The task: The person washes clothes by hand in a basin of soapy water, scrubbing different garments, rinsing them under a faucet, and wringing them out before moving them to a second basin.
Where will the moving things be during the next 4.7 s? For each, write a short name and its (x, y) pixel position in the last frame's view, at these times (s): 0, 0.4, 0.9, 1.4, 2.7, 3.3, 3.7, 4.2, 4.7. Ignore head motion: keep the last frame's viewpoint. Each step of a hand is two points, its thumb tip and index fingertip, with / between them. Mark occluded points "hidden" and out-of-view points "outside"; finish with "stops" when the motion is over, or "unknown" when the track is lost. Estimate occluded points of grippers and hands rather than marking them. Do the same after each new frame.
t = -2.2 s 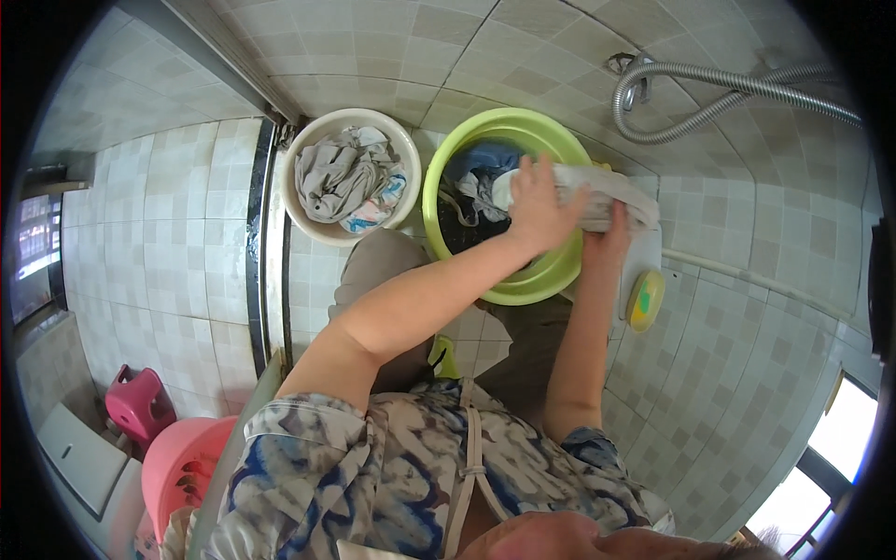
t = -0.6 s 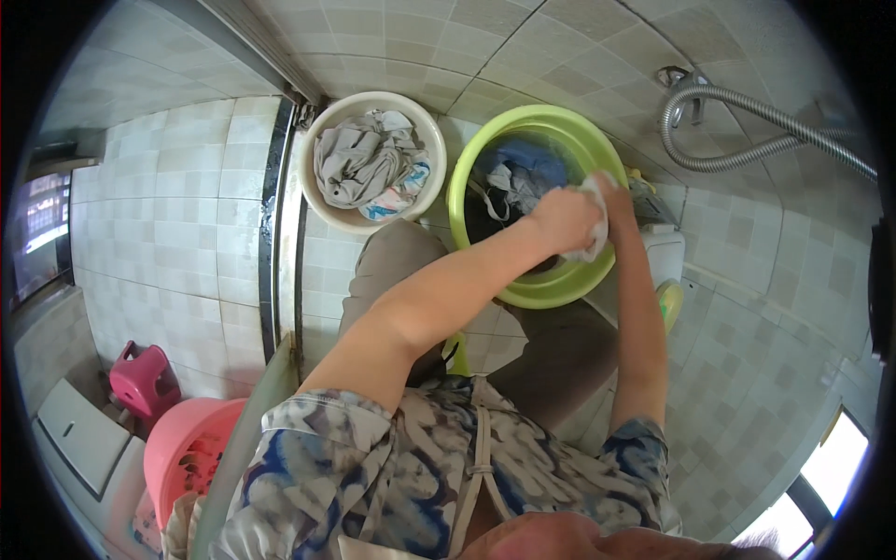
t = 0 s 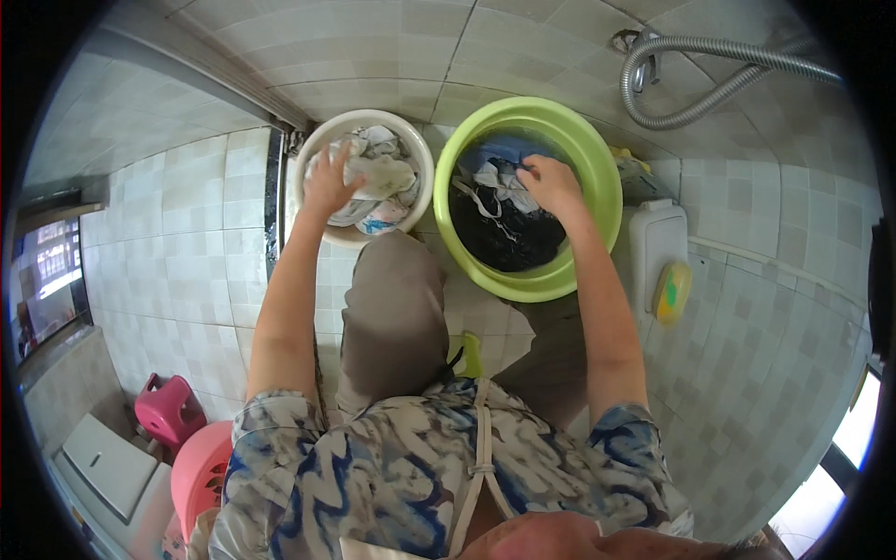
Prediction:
white garment: (375, 176) (376, 166) (382, 166) (360, 162) stops
grey and blue garment: (510, 168) (524, 166) (568, 201) (599, 197) (593, 192) (477, 117) (377, 152) (388, 153) (391, 136)
black garment with grey trim: (490, 217) (490, 217) (490, 217) (490, 217) (490, 217) (490, 217) (511, 190) (564, 198) (658, 207)
left hand: (369, 183)/(354, 146) (374, 200)/(372, 166) (371, 192)/(368, 164) (477, 137)/(477, 128) (594, 188)/(574, 190) (462, 75)/(475, 90) (372, 195)/(374, 160) (381, 158)/(379, 133) (574, 130)/(576, 148)
right hand: (520, 173)/(524, 162) (515, 182)/(504, 155) (574, 201)/(573, 193) (626, 196)/(622, 189) (598, 190)/(593, 179) (570, 137)/(559, 120) (520, 201)/(528, 179) (583, 193)/(586, 190) (673, 194)/(661, 183)

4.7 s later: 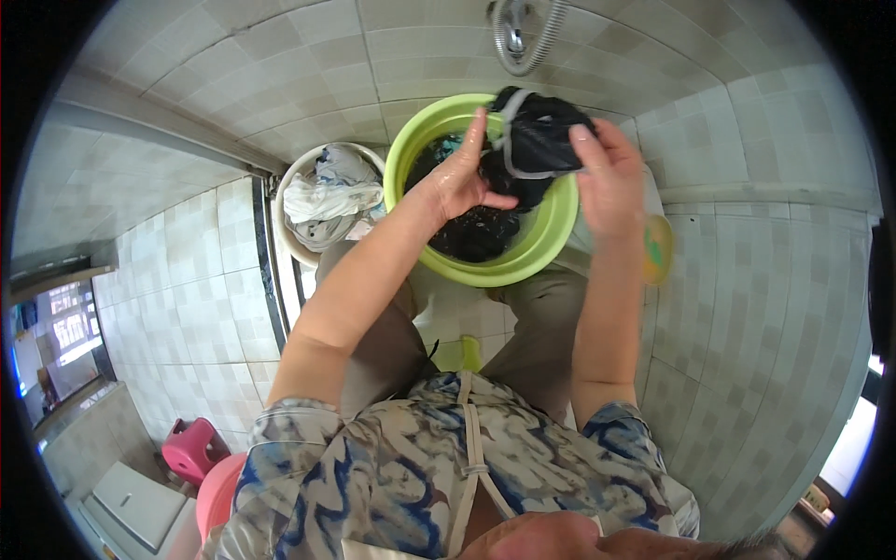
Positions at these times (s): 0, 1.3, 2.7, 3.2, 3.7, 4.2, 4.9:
black garment with grey trim: (535, 137) (495, 189) (349, 215) (338, 213) stops
black garment: (476, 235) (476, 235) hidden (486, 221) (508, 203) (496, 181) (501, 254)
left hand: (470, 107)/(495, 126) (501, 141)/(495, 176) (336, 247)/(335, 215) (325, 227)/(321, 208) (460, 151)/(466, 158) (487, 170)/(492, 162) (501, 228)/(489, 220)
right hand: (574, 129)/(563, 124) (514, 145)/(512, 150) (477, 181)/(480, 180) (485, 222)/(485, 218) (551, 173)/(549, 189) (520, 178)/(525, 172) (485, 227)/(489, 221)

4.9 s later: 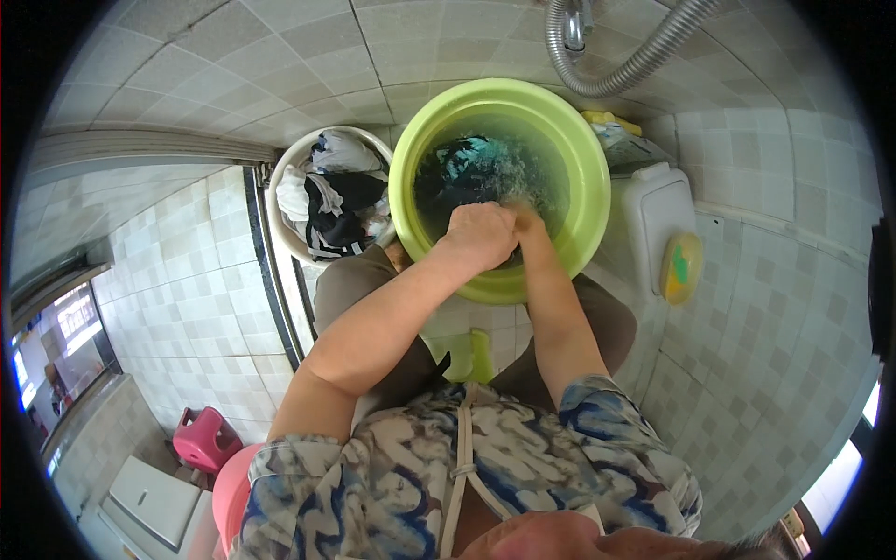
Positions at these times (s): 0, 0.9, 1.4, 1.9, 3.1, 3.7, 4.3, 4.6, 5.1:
black garment: (510, 249) (544, 183) (555, 178) (555, 172) (553, 189) (559, 206) (528, 196) (342, 204) (315, 248)
left hand: (514, 237)/(501, 225) (523, 173)/(520, 156) (545, 196)/(546, 170) (527, 153)/(532, 164) (531, 176)/(546, 189) (556, 210)/(525, 215) (495, 151)/(488, 132) (316, 158)/(319, 155) (300, 246)/(307, 230)
right hand: (492, 217)/(496, 210) (569, 202)/(592, 171) (548, 187)/(559, 159) (609, 173)/(588, 149) (595, 165)/(571, 141) (582, 164)/(565, 161) (582, 173)/(536, 156) (560, 176)/(533, 169) (511, 186)/(503, 187)

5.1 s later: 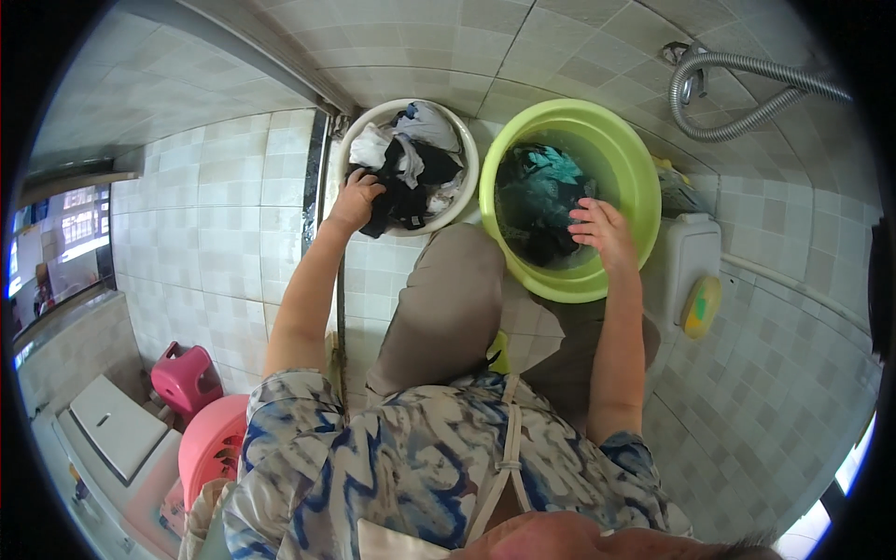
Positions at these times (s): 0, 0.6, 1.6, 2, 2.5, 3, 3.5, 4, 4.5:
long black garment: (540, 238) (532, 241) (528, 231) (550, 229) (566, 170) (539, 222) (526, 230) (590, 209) (573, 204)
teal and black garment: (546, 175) (546, 175) (546, 175) (592, 172) (607, 151) stops
left hand: (366, 199)/(379, 186) (362, 186)/(375, 172) (454, 120)/(453, 92) (577, 151)/(575, 138) (562, 134)/(555, 124) (564, 162)/(556, 153) (543, 171)/(532, 168) (568, 183)/(559, 202) (580, 177)/(580, 176)
right hand: (591, 202)/(581, 201) (539, 221)/(545, 196) (541, 226)/(536, 213) (578, 193)/(579, 201) (570, 163)/(587, 145) (565, 193)/(561, 197) (538, 226)/(540, 221) (608, 191)/(603, 196) (608, 188)/(589, 193)

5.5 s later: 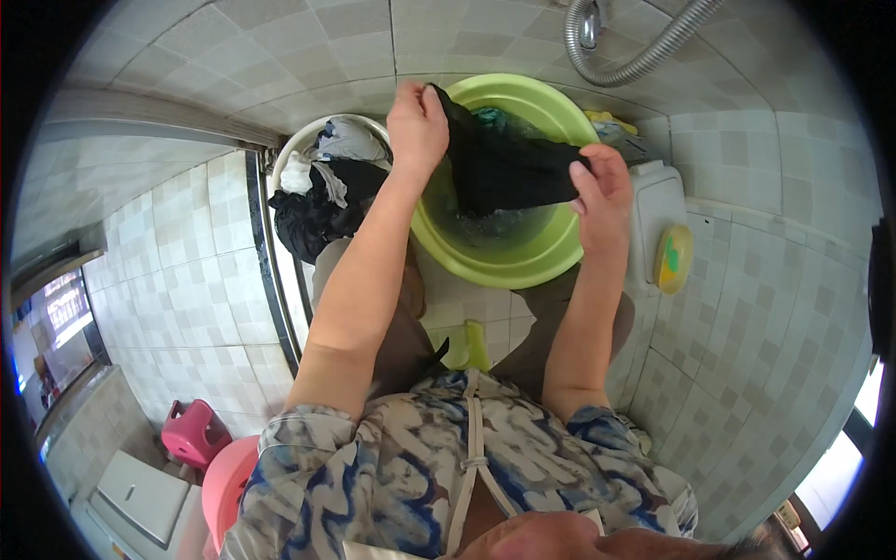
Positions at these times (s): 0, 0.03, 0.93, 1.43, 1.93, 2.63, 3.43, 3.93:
long black garment: (501, 165) (498, 162) (462, 200) (513, 177) (498, 152) (549, 147) (589, 141) (587, 164)
left hand: (436, 94)/(428, 94) (427, 87)/(421, 89) (476, 133)/(467, 120) (495, 204)/(483, 180) (495, 120)/(508, 109) (464, 100)/(457, 101) (504, 136)/(501, 123) (517, 202)/(509, 150)
right hand: (578, 166)/(578, 154) (580, 165)/(584, 151) (461, 207)/(461, 196) (540, 148)/(534, 142) (516, 178)/(523, 162) (655, 155)/(648, 141) (731, 166)/(668, 142) (669, 175)/(662, 149)

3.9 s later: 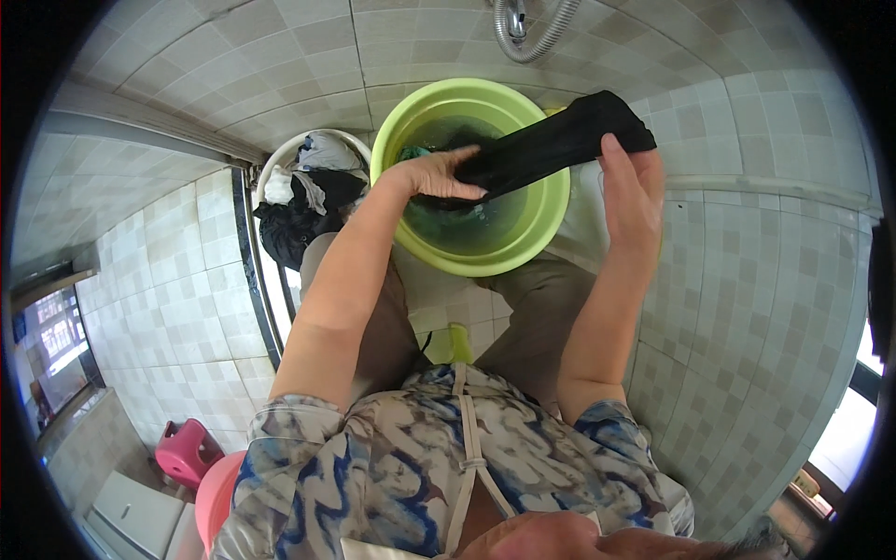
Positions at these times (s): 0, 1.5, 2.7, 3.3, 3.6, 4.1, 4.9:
long black garment: (543, 146) (521, 147) (460, 176) (479, 171) (473, 163) (483, 175) (439, 146)
left hand: (485, 192)/(476, 149) (456, 98)/(467, 103) (428, 144)/(418, 140) (455, 119)/(461, 110) (479, 140)/(508, 128) (448, 164)/(471, 131) (452, 116)/(452, 102)
right hand: (611, 134)/(604, 116) (619, 130)/(613, 125) (497, 175)/(498, 159) (507, 188)/(499, 162) (493, 188)/(497, 163) (526, 160)/(527, 153) (446, 209)/(446, 204)

